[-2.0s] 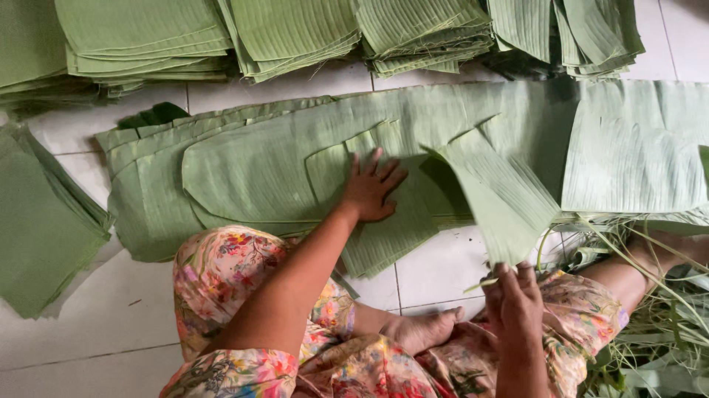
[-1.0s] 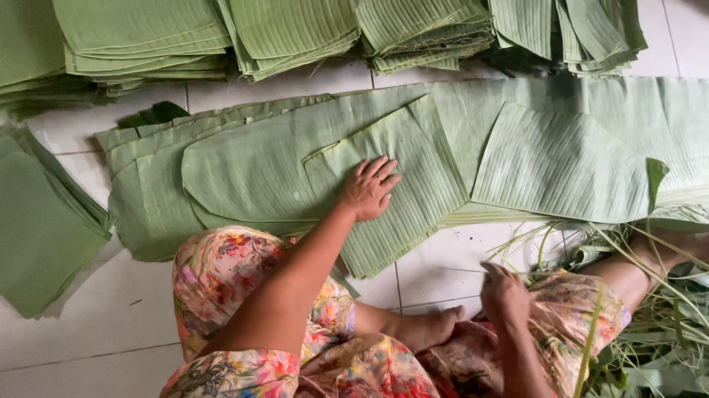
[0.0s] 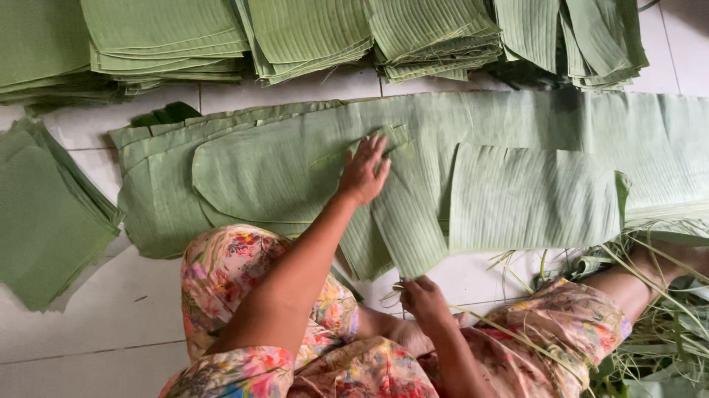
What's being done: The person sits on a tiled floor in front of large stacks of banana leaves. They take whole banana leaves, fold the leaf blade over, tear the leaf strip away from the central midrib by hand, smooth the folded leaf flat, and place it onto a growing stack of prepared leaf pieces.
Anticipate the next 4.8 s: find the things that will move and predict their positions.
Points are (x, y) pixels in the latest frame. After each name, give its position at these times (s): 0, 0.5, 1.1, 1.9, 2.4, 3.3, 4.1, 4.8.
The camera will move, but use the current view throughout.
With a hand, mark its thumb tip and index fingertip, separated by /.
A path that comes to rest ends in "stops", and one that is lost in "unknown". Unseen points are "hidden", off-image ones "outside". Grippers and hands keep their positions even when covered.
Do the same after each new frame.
small rectangular banana leaf piece: (405, 216) (398, 209) (395, 202) (369, 167) (300, 127) stops
banana leaf section with curled tip: (534, 199) (534, 199) (534, 199) (505, 206) (437, 194) (427, 177) (445, 216) (389, 219)
left hand: (391, 170)/(390, 143) (397, 205)/(402, 178) (385, 205)/(360, 160) (347, 164)/(346, 159) (378, 178)/(369, 152) (407, 225)/(419, 213) (404, 205)/(411, 176) (394, 178)/(393, 153)
right hand: (408, 278)/(404, 284) (459, 313)/(457, 303) (442, 245)/(441, 245) (415, 234)/(412, 239) (368, 269)/(368, 272) (453, 231)/(452, 227) (462, 292)/(461, 296) (395, 282)/(393, 288)

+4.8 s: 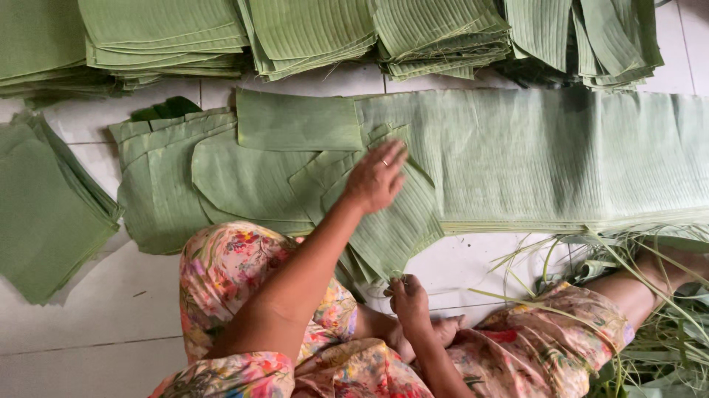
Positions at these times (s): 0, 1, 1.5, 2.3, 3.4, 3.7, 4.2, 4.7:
bunch of cut banana leaf pieces: (343, 205) (343, 205) (343, 205) (343, 205) (433, 218) (454, 236) (415, 214) (118, 115)
narrow dark green leaf strip: hidden (406, 170) (536, 244) hidden hidden hidden hidden hidden
left hand: (396, 176)/(396, 150) (400, 208)/(407, 193) (400, 209)/(406, 192) (348, 228)/(326, 224) (395, 205)/(387, 194) (386, 221)/(392, 202) (379, 214)/(380, 200) (109, 196)/(95, 180)
right hand: (396, 280)/(394, 286) (428, 197)/(432, 193) (571, 270)/(573, 272) (480, 215)/(485, 200) (444, 244)/(441, 233) (429, 252)/(432, 240) (420, 241)/(421, 234) (345, 256)/(353, 239)

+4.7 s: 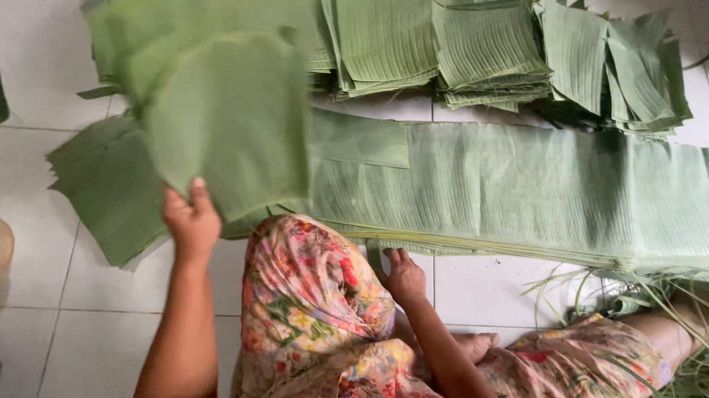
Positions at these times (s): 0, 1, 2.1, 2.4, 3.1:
small rectangular banana leaf piece: (357, 140) (357, 140) (492, 219) (672, 205) (643, 84)
bunch of cut banana leaf pieces: (222, 116) (131, 176) (142, 200) stops
left hand: (198, 181)/(189, 167) (162, 190)/(134, 179) (407, 239)/(417, 226) (407, 239)/(422, 224) (413, 253)/(420, 230)
right hand: (378, 270)/(386, 255) (587, 267)/(584, 261) (539, 253)/(533, 256) (678, 265)/(677, 262) (621, 157)/(608, 160)

